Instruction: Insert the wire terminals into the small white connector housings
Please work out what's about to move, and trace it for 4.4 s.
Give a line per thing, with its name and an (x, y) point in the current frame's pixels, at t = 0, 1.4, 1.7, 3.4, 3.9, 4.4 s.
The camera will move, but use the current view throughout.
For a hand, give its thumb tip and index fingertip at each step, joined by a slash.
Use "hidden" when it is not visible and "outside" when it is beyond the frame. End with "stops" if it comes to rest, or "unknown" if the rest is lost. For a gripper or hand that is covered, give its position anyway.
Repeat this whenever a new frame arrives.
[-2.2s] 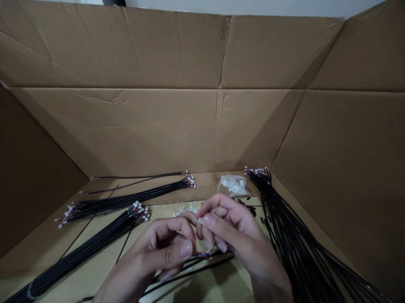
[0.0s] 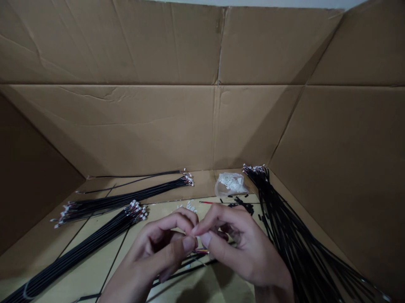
black cable with colored wire ends: (196, 251) (170, 239) (169, 237) hidden hidden hidden
left hand: (195, 236)/(192, 246) (182, 230)/(188, 234) (182, 229)/(186, 231) unknown
right hand: (198, 242)/(197, 251) (188, 222)/(197, 233) (186, 217)/(197, 229) (188, 220)/(198, 230) (188, 222)/(199, 232) (188, 225)/(193, 231)

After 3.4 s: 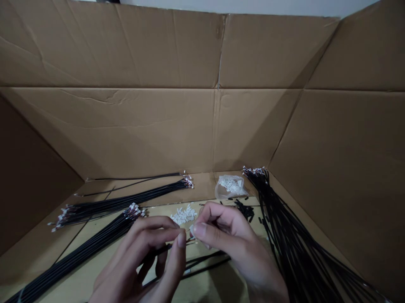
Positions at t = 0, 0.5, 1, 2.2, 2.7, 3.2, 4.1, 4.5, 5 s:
small white connector housing: (192, 230) (191, 231) (188, 230) hidden hidden (157, 216) (159, 211) (157, 215) (165, 206)
right hand: (188, 225)/(198, 235) (188, 227)/(199, 237) (188, 230)/(193, 236) (184, 221)/(184, 235) (184, 219)/(183, 231) (185, 218)/(188, 241) (183, 219)/(184, 225) (181, 223)/(188, 236) (183, 208)/(183, 217)

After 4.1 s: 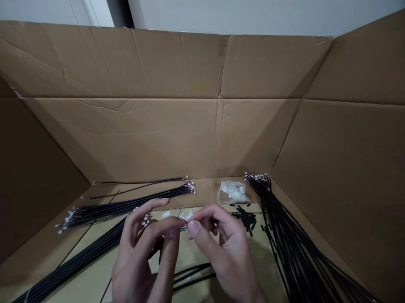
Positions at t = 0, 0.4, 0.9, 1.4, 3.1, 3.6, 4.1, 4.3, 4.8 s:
black cable with colored wire ends: (183, 229) (183, 235) (184, 228) (178, 266) (154, 252) (154, 250) (163, 248) (182, 254) (179, 250)
small white connector housing: (166, 215) (164, 218) (171, 210) hidden (180, 247) (180, 246) (183, 242) (184, 241) (186, 237)
left hand: (173, 225)/(187, 229) (173, 231)/(178, 240) (173, 223)/(179, 222) (195, 260)/(193, 275) unknown
right hand: (188, 222)/(189, 228) (186, 227)/(193, 239) (189, 212)/(187, 221) (185, 234)/(192, 246) (178, 231)/(179, 255) (177, 230)/(179, 257) (181, 229)/(188, 259) (183, 229)/(191, 261) (189, 224)/(187, 249)

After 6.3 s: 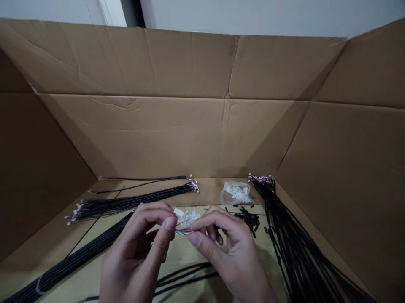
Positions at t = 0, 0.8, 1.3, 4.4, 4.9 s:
black cable with colored wire ends: (178, 230) (178, 225) (182, 234) (189, 244) (186, 234)
small white connector housing: (178, 212) (179, 209) (186, 216) (192, 232) hidden
left hand: (175, 215)/(175, 225) (176, 210)/(176, 218) (185, 219)/(180, 231) (182, 235)/(184, 244) (182, 222)/(183, 235)
right hand: (187, 233)/(183, 238) (189, 225)/(187, 231) (191, 220)/(189, 227) (190, 225)/(199, 246) (196, 221)/(192, 239)

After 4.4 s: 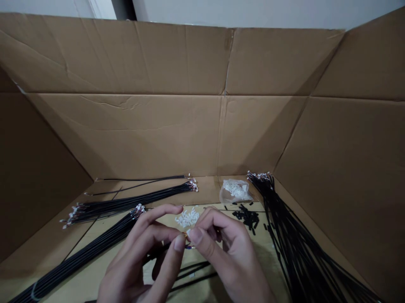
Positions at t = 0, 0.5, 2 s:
black cable with colored wire ends: (186, 246) (183, 236) (180, 236)
left hand: (178, 237)/(182, 246) (178, 223)/(180, 237) (181, 218)/(179, 231)
right hand: (187, 227)/(197, 247) (193, 223)/(189, 241) (195, 234)/(177, 243)

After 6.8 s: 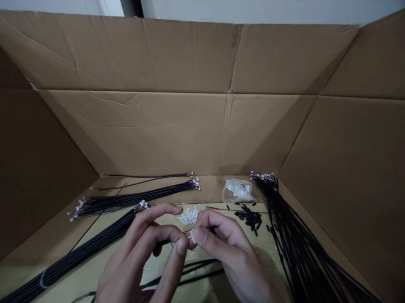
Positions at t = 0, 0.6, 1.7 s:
black cable with colored wire ends: (186, 236) (189, 232) (187, 248)
small white connector housing: (193, 236) (194, 232) (193, 249)
right hand: (191, 226)/(193, 247) (191, 222)/(199, 245) (194, 250)/(194, 259)

